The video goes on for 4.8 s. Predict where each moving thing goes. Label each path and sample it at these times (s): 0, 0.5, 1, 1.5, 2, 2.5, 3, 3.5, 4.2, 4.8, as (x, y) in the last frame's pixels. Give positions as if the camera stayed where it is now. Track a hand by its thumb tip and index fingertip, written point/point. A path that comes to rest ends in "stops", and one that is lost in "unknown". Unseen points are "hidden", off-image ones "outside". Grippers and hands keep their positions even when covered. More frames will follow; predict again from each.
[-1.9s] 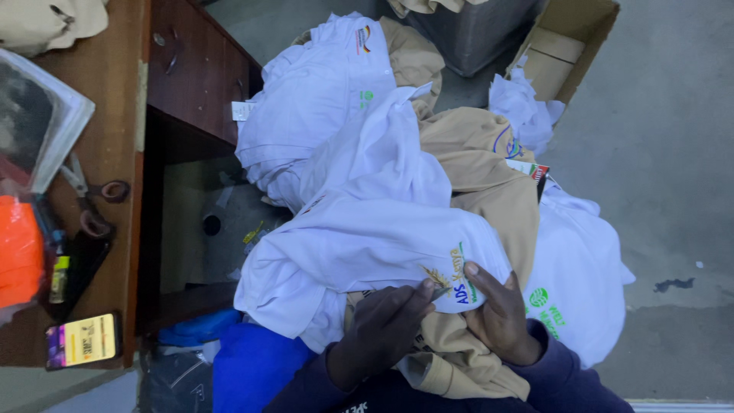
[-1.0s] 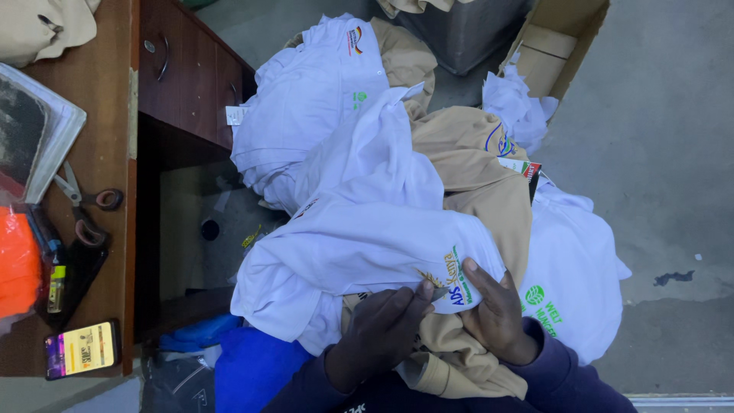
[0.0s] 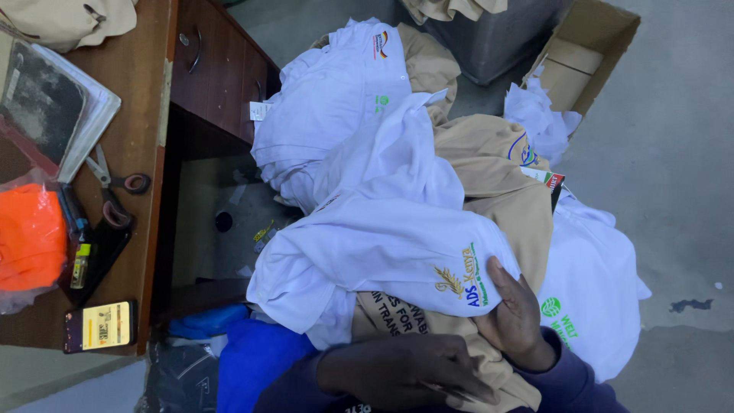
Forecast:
small thread snips: (450, 391) (420, 324) (396, 269) (411, 292) stops
left hand: (458, 400)/(496, 396) (353, 246)/(335, 206) (413, 269)/(410, 233) (414, 303)/(416, 270) (416, 303)/(420, 271) (414, 303)/(420, 270) (418, 302)/(420, 269) (416, 296)/(419, 270) stops
right hand: (490, 259)/(470, 231) (489, 261)/(472, 229) (483, 257)/(475, 226) (452, 272)/(449, 234) (458, 269)/(452, 239) (455, 290)/(454, 266) (458, 294)/(455, 269) (455, 295)/(452, 270) (457, 296)/(453, 271) (454, 289)/(457, 252)

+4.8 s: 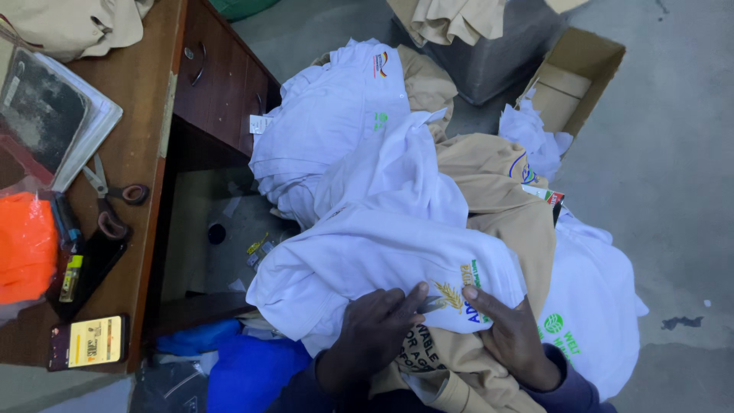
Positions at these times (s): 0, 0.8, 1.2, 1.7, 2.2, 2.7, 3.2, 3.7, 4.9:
small thread snips: (423, 305) (422, 306) (436, 305) (458, 303) (463, 305) (468, 303) (475, 302) (473, 302) (471, 309)
left hand: (422, 316)/(424, 288) (418, 317)/(422, 290) (438, 348)/(446, 327) (466, 304)/(475, 266) (466, 316)/(468, 280) (472, 316)/(475, 282) (472, 315)/(477, 280) (468, 313)/(477, 283) (471, 324)/(476, 291)
right hand: (463, 305)/(466, 268) (463, 314)/(464, 291) (503, 273)/(479, 252) (493, 274)/(475, 249) (491, 277)/(501, 278) stops

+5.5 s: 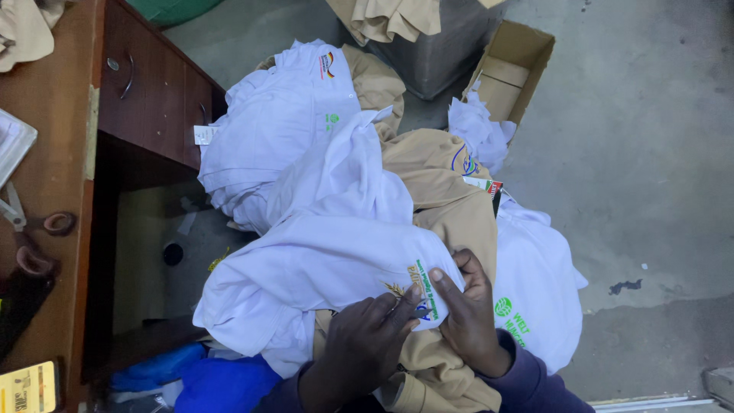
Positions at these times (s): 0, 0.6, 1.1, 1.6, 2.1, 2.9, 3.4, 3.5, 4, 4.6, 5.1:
white polo shirt with embroidered logos: (331, 232) (330, 232) (330, 236) (331, 236) (323, 231) (319, 240) (325, 236) (325, 234) (324, 234) (328, 237) (331, 236)
small thread snips: (413, 307) (416, 307) (416, 303) hidden hidden (395, 297) (392, 295) (393, 292) (393, 295) (400, 297) (400, 299)
left hand: (415, 323)/(416, 290) (409, 318)/(421, 292) (406, 316)/(420, 290) (400, 385)/(444, 385) (356, 297)/(368, 261) (414, 324)/(398, 255) (400, 306)/(396, 269) (399, 304)/(399, 272) (399, 307)/(400, 276) (404, 308)/(401, 276) (405, 301)/(406, 275)
right hand: (435, 270)/(446, 276) (432, 272)/(446, 279) (436, 273)/(447, 279) (437, 273)/(445, 278) (429, 279)/(440, 277) (423, 290)/(413, 257) (422, 285)/(416, 255) (422, 285)/(416, 256) (421, 285)/(413, 259) (421, 288)/(417, 263) (428, 286)/(418, 260)

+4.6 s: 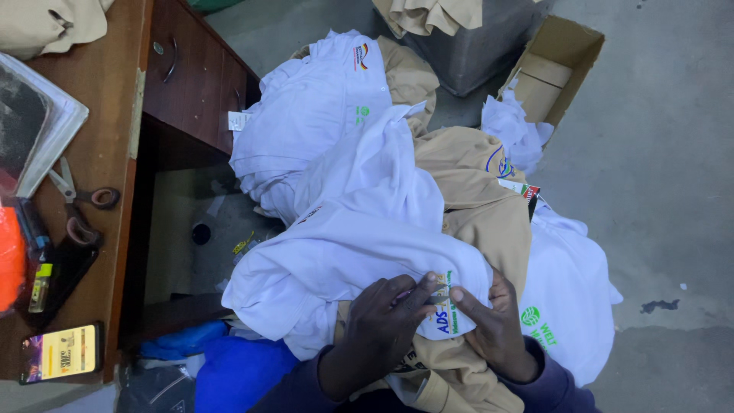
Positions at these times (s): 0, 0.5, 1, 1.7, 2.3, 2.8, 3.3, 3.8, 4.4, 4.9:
left hand: (433, 309)/(432, 277) (435, 302)/(438, 276) (424, 303)/(430, 276) (424, 303)/(435, 273) (428, 300)/(436, 278) (422, 298)/(437, 276) (431, 306)/(436, 277) stops
right hand: (452, 290)/(448, 264) (459, 289)/(450, 261) (458, 294)/(453, 261) (456, 293)/(452, 262) (459, 291)/(455, 262) (457, 294)/(454, 266) (468, 284)/(461, 274) (469, 285)/(461, 270) stops

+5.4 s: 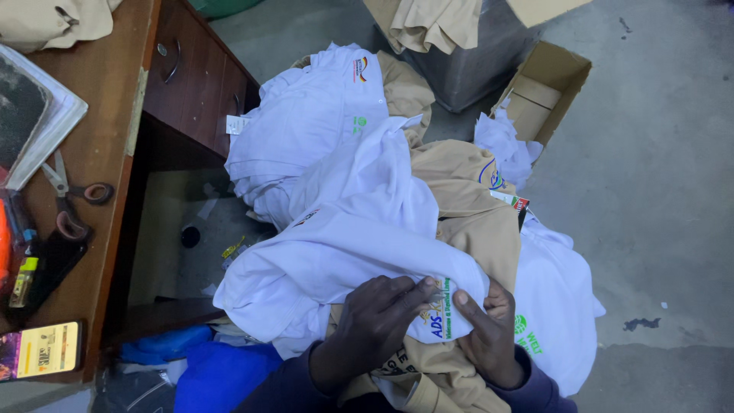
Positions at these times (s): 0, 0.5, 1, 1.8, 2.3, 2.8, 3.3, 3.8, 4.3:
white polo shirt with embroidered logos: (354, 234) (350, 240) (401, 258) (356, 212) (365, 209) (349, 204) (341, 200) (392, 217) (400, 227)
small thread snips: (425, 302) (429, 302) (377, 238) (329, 178) hidden hidden hidden (59, 283) hidden
left hand: (423, 304)/(431, 281) (422, 307)/(435, 287) (314, 277)/(338, 252) (336, 182)/(351, 172) (303, 159)/(307, 152) (255, 88)/(265, 94) (354, 250)/(374, 268) (125, 252)/(147, 252) (347, 329)/(331, 268)
right hand: (456, 293)/(447, 277) (457, 296)/(447, 278) (557, 287)/(585, 302) (348, 194)/(357, 194) (339, 214)/(336, 200) (345, 185)/(343, 179) (370, 127)/(369, 116) outside/(234, 377) (522, 201)/(525, 162)

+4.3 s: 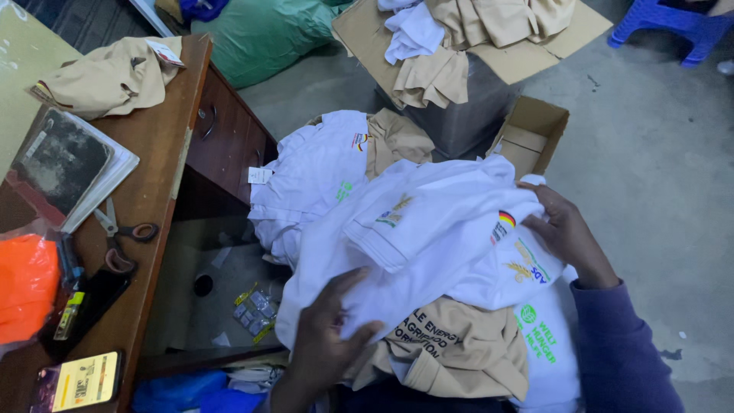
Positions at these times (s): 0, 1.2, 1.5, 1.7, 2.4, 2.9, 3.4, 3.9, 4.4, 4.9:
white polo shirt with embroidered logos: (419, 241) (446, 259) (443, 261) (440, 260) (437, 257) (425, 254) stops
small thread snips: hidden (374, 276) (417, 297) (392, 290) (405, 307) (393, 299) (393, 305) (394, 299) (390, 299) (401, 299)
left hand: (382, 324)/(364, 274) (397, 278)/(392, 252) (433, 312)/(424, 272) (404, 304)/(390, 259) (402, 315)/(410, 302) (396, 311)/(408, 295) (388, 307)/(403, 308) (398, 307)/(407, 295) (393, 303)/(406, 297) (401, 312)/(413, 292)
right hand: (519, 217)/(517, 186) (462, 326)/(443, 300) (477, 293)/(447, 266) (452, 300)/(443, 282) (446, 296)/(426, 287) (448, 294)/(430, 289) (467, 330)/(459, 301) (459, 308)/(446, 296) (463, 324)/(454, 298) (471, 297)/(464, 287)

